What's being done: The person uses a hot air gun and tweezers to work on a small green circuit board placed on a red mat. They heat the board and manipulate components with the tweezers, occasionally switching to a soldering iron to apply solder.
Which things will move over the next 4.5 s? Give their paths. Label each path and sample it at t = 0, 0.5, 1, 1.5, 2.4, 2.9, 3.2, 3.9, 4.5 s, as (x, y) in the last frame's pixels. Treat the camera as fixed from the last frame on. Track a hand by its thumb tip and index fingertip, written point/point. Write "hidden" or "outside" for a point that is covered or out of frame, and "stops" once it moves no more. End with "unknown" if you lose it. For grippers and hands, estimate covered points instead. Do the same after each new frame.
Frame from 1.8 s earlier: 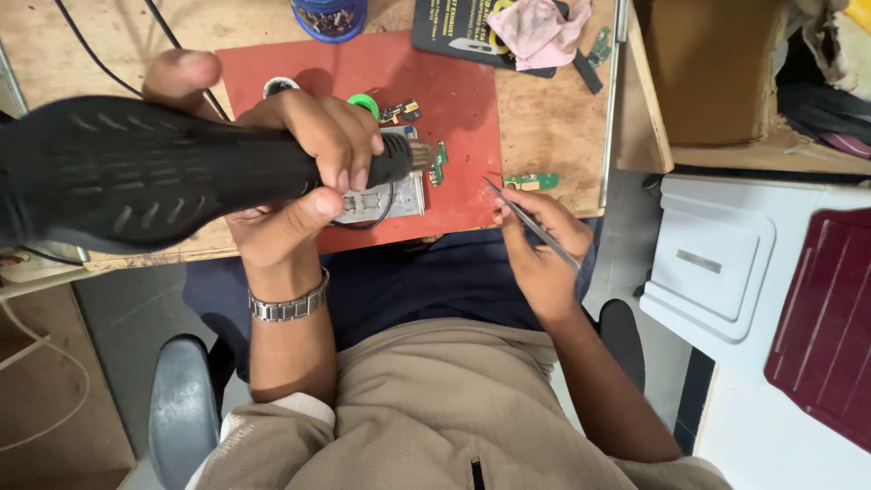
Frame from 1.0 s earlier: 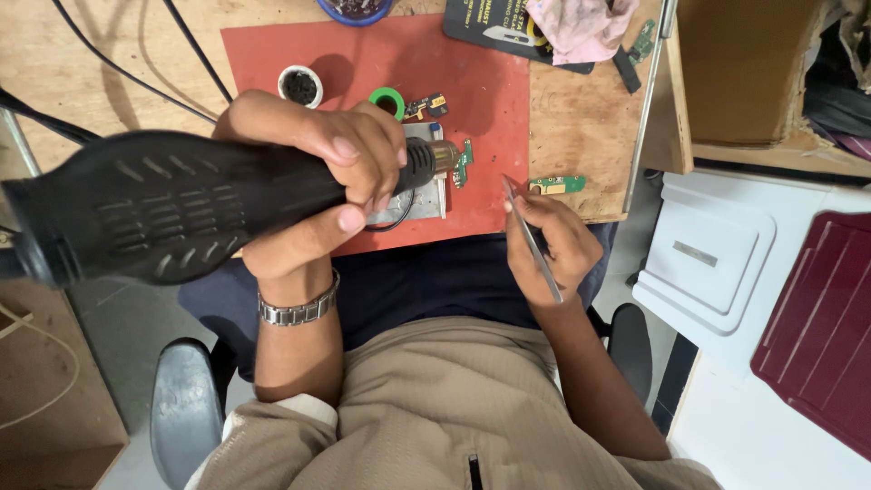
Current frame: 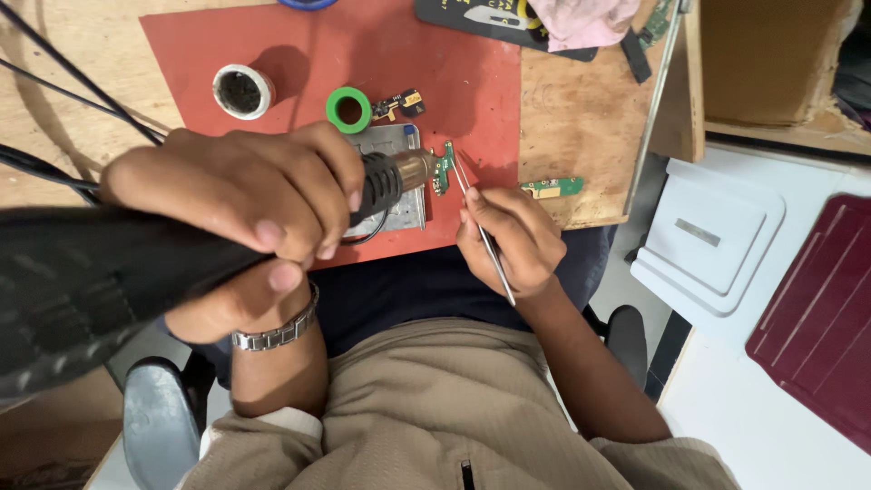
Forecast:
black hot air gun: (157, 259) (182, 228) (180, 236) (158, 258) (167, 274) (169, 273) (168, 271) (170, 276) (159, 278)
left hand: (292, 260)/(249, 219) (285, 296)/(256, 219) (312, 284)/(266, 227) (304, 273)/(270, 240) (337, 259)/(300, 226) (337, 255)/(300, 224) (333, 254)/(296, 221) (335, 256)/(298, 224) (328, 257)/(289, 229)
right hand: (469, 204)/(473, 191) (463, 201)/(466, 186) (466, 202)/(465, 187) (462, 210)/(467, 199) (471, 205)/(483, 198) (468, 206)/(482, 196) (472, 206)/(486, 198) (477, 204)/(486, 196) (479, 205)/(495, 193)

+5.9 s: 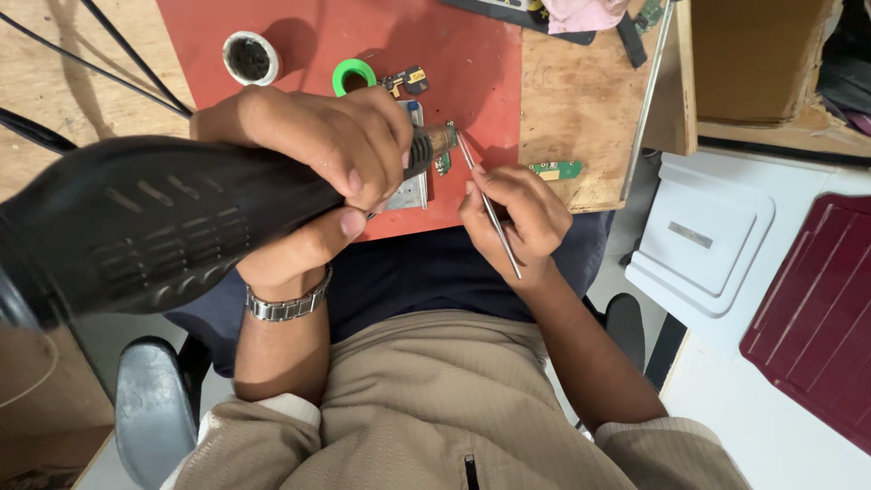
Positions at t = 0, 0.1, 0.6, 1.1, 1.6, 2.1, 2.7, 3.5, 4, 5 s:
black hot air gun: (218, 211) (230, 205) (238, 205) (244, 204) (237, 201) (230, 203) stops

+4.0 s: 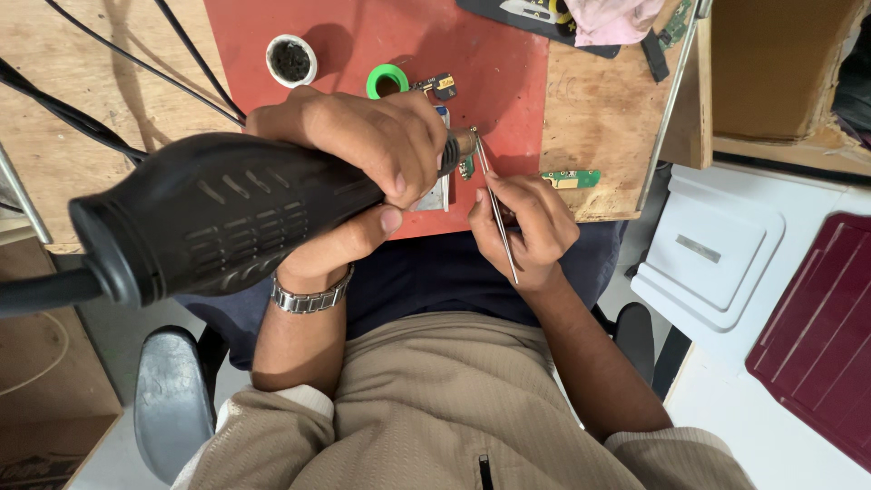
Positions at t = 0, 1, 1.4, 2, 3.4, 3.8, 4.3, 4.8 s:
left hand: (411, 200)/(382, 179) (406, 201)/(381, 181) (405, 204)/(381, 187) (403, 205)/(379, 182) stops

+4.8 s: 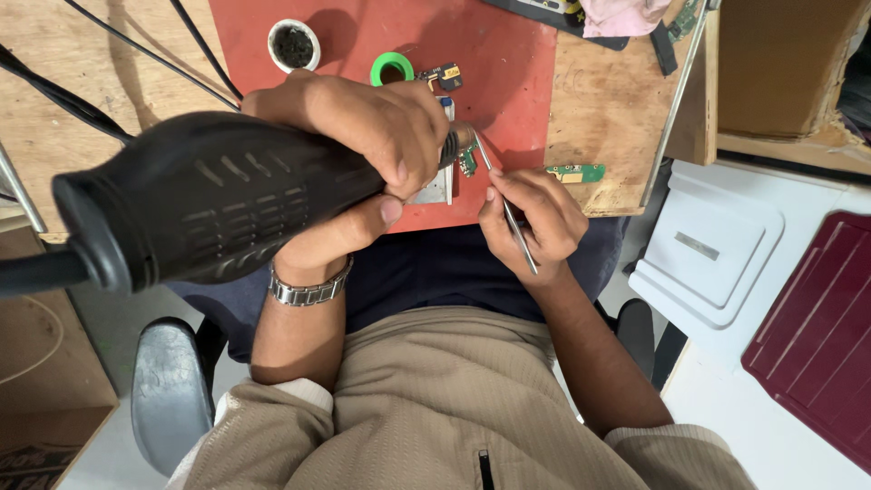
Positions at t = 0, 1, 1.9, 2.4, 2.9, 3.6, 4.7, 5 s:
black hot air gun: (269, 185) (268, 182) (254, 185) (228, 189) (132, 134) (139, 154) (192, 155) (165, 132)
left hand: (402, 195)/(384, 170) (400, 197)/(382, 166) (391, 197)/(370, 164) (385, 194)/(347, 151) (96, 262)/(49, 148) (156, 242)/(97, 213) (214, 247)/(139, 219) (164, 240)/(105, 208)
right hand: (491, 182)/(499, 171) (488, 191)/(497, 179) (487, 197)/(492, 191) (491, 190)/(498, 183) (490, 190)/(496, 180) (485, 190)/(493, 180) (501, 189)/(510, 175) (504, 182)/(513, 171)

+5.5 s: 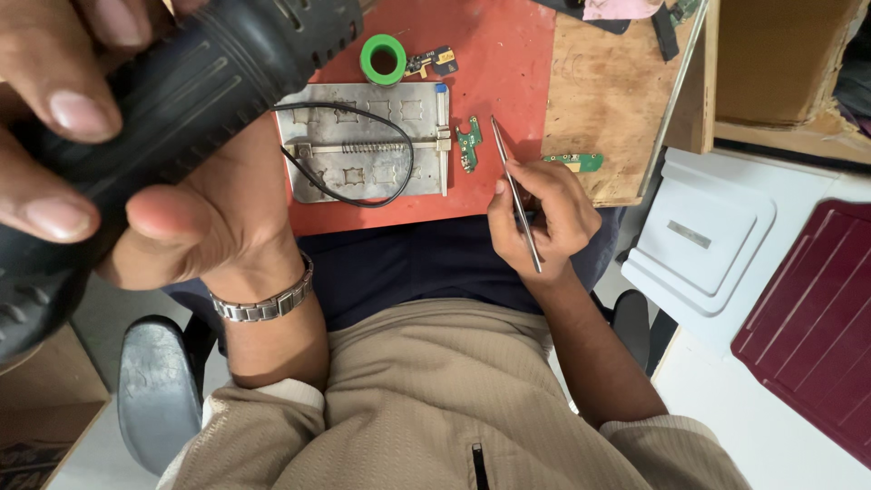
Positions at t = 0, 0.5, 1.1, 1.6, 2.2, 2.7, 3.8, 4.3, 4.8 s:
black hot air gun: (147, 122) (148, 124) (152, 124) (160, 125) (166, 126) (167, 126) stops
left hand: (164, 236)/(83, 230) (175, 222)/(82, 228) (181, 212)/(89, 216) (194, 213)/(94, 218) (207, 209)/(97, 218) (216, 195)/(100, 203) (221, 188)/(100, 200) (228, 181)/(89, 198) (234, 182)/(87, 195)

